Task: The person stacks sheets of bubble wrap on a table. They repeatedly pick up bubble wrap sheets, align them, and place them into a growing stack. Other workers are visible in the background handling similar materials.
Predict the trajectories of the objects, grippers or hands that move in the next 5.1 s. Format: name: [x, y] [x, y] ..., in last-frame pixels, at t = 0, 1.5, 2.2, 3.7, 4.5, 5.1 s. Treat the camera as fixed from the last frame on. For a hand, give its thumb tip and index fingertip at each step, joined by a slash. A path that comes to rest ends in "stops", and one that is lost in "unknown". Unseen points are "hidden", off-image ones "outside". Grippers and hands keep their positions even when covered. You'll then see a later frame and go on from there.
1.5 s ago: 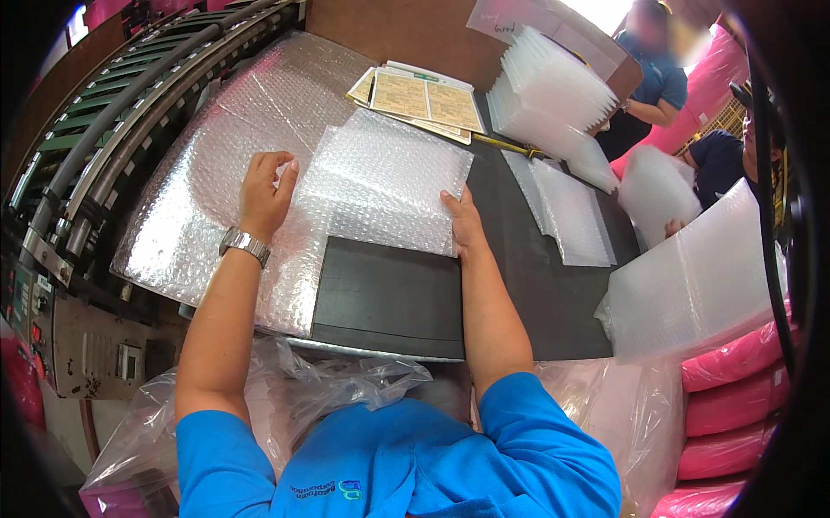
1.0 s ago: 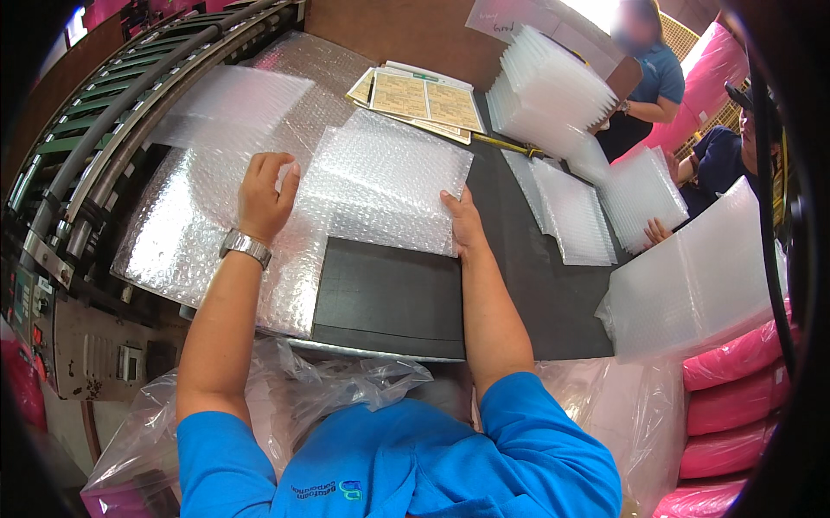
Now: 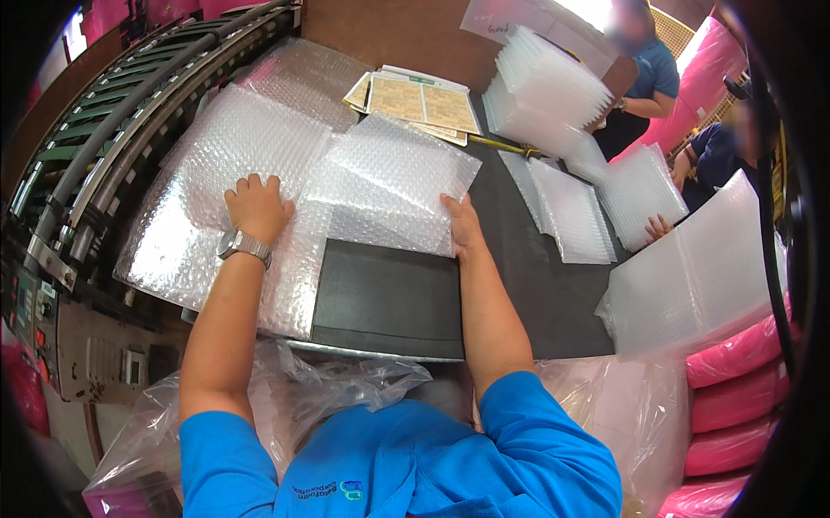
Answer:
stack of clear bubble wrap sheets: [393, 185] [358, 192] [375, 194] [367, 189] [367, 187] [523, 172]
left hand: [282, 202]/[270, 189] [319, 197]/[314, 179] [310, 196]/[311, 178] [296, 177]/[288, 164] [286, 174]/[274, 158] [353, 225]/[300, 150]
right hand: [442, 196]/[448, 183] [405, 210]/[416, 185] [415, 202]/[426, 186] [412, 204]/[419, 187] [416, 203]/[422, 187] [556, 265]/[571, 222]

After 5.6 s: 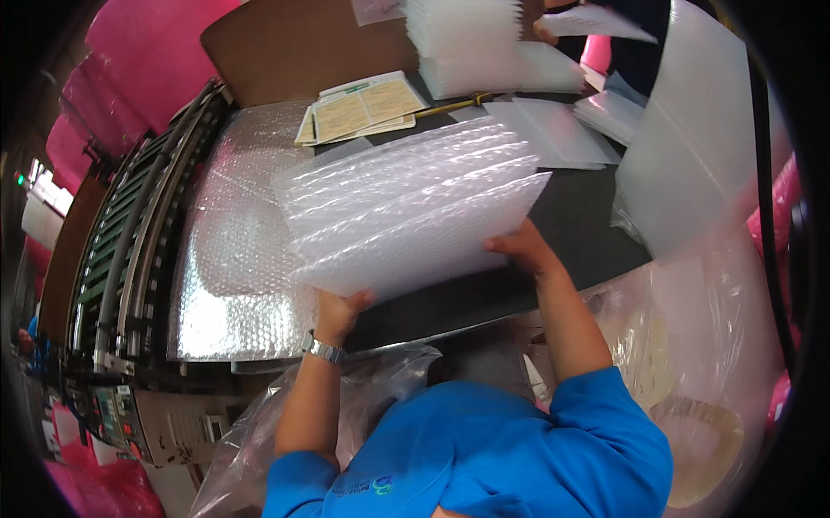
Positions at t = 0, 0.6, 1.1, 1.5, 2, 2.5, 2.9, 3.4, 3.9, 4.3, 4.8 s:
stack of clear bubble wrap sheets: [412, 214] [350, 237] [346, 220] [223, 232] [188, 244] [240, 220] [273, 233] [453, 113] [550, 146] stops
left hand: [360, 288]/[344, 255] [334, 283]/[309, 255] [333, 294]/[312, 279] [242, 312]/[202, 318] [224, 317]/[191, 316] [221, 282]/[244, 257] [269, 288]/[288, 270] [349, 306]/[336, 288] [361, 310]/[348, 291] [323, 267]/[315, 253] [303, 242]/[294, 226]
right hand: [487, 246]/[485, 196] [422, 222]/[387, 146] [409, 216]/[415, 169] [407, 242]/[407, 207] [411, 244]/[406, 213] [409, 243]/[405, 215] [390, 244]/[383, 221] [509, 152]/[514, 139] [583, 161]/[587, 168] [465, 189]/[468, 178] [407, 197]/[420, 165]

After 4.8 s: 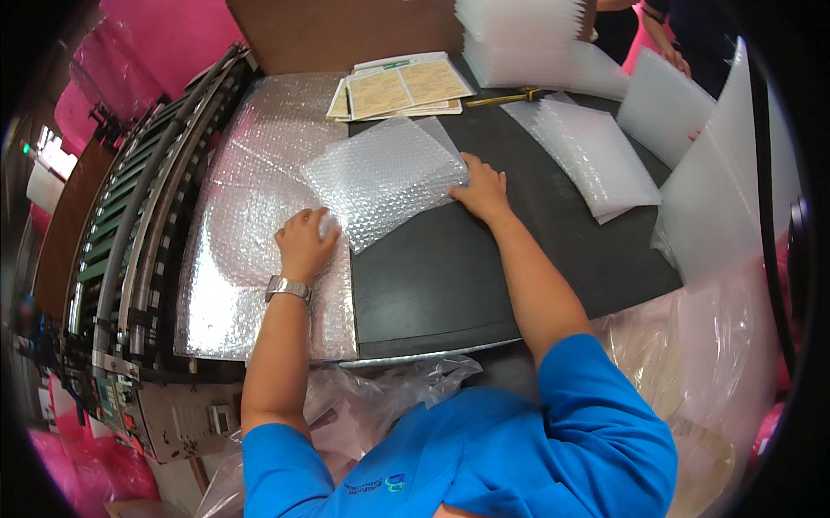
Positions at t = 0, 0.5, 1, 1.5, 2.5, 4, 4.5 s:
stack of clear bubble wrap sheets: [386, 179] [401, 195] [398, 197] [408, 193] hidden [396, 192] [401, 191]
left hand: [332, 228]/[322, 210] [344, 240]/[344, 226] [348, 237]/[329, 209] [378, 255]/[373, 239] [341, 222]/[337, 218] [378, 258]/[370, 225] [354, 235]/[348, 220]
right hand: [448, 190]/[465, 157] [462, 172]/[463, 163] stops

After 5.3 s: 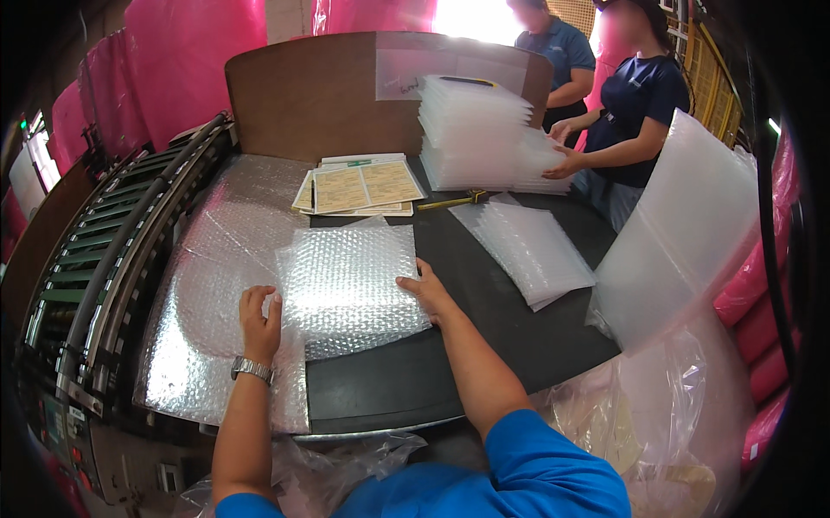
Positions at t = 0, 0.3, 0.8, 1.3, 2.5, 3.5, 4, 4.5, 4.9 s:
left hand: [276, 298]/[273, 293] [276, 298]/[272, 291] [277, 297]/[273, 291] [284, 304]/[259, 277] [271, 297]/[263, 284] [274, 298]/[265, 285] [272, 297]/[263, 285] [272, 298]/[259, 282] [331, 335]/[316, 303]

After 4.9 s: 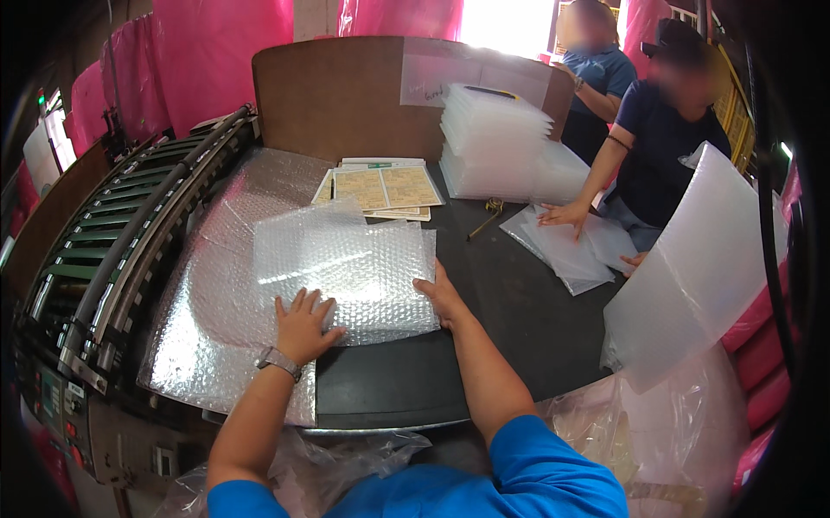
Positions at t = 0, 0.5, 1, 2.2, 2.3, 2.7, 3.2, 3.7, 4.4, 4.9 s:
stack of clear bubble wrap sheets: [363, 281] [358, 278] [364, 293] [380, 301] [380, 304] [380, 306] [356, 283] [272, 280] [266, 272] [259, 267]
left hand: [343, 331]/[330, 299] [361, 349]/[359, 321] [327, 338]/[265, 272] [339, 341]/[318, 309] [340, 341]/[318, 308] [338, 370]/[321, 332] [325, 342]/[297, 315] [254, 355]/[218, 341] [259, 347]/[215, 334] [228, 320]/[263, 305]
right hand: [413, 281]/[428, 259] [408, 291]/[425, 260] [451, 286]/[419, 197] [499, 307]/[470, 260] [497, 312]/[465, 263] [455, 331]/[448, 277] [432, 303]/[436, 269] [410, 344]/[406, 322] stops

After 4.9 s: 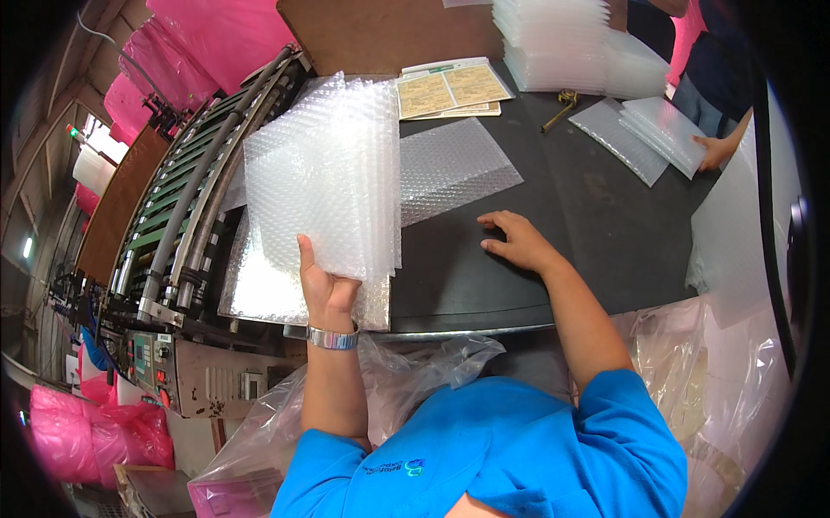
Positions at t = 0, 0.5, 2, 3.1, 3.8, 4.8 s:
stack of clear bubble wrap sheets: [324, 181] [357, 190] [575, 150] [628, 151] stops
stack of clear bubble wrap sheets: [456, 168] [456, 168] [456, 168] [432, 168] [437, 170] [438, 176]
left hand: [297, 236]/[332, 217] [342, 240]/[358, 225] [357, 250]/[360, 257] [396, 226]/[382, 202] [400, 231]/[389, 205] [394, 211]/[391, 207]
right hand: [487, 245]/[483, 221] [492, 229]/[463, 202] [630, 197]/[618, 187] [497, 160]/[516, 152] [489, 175]/[511, 154] [482, 174]/[508, 153]

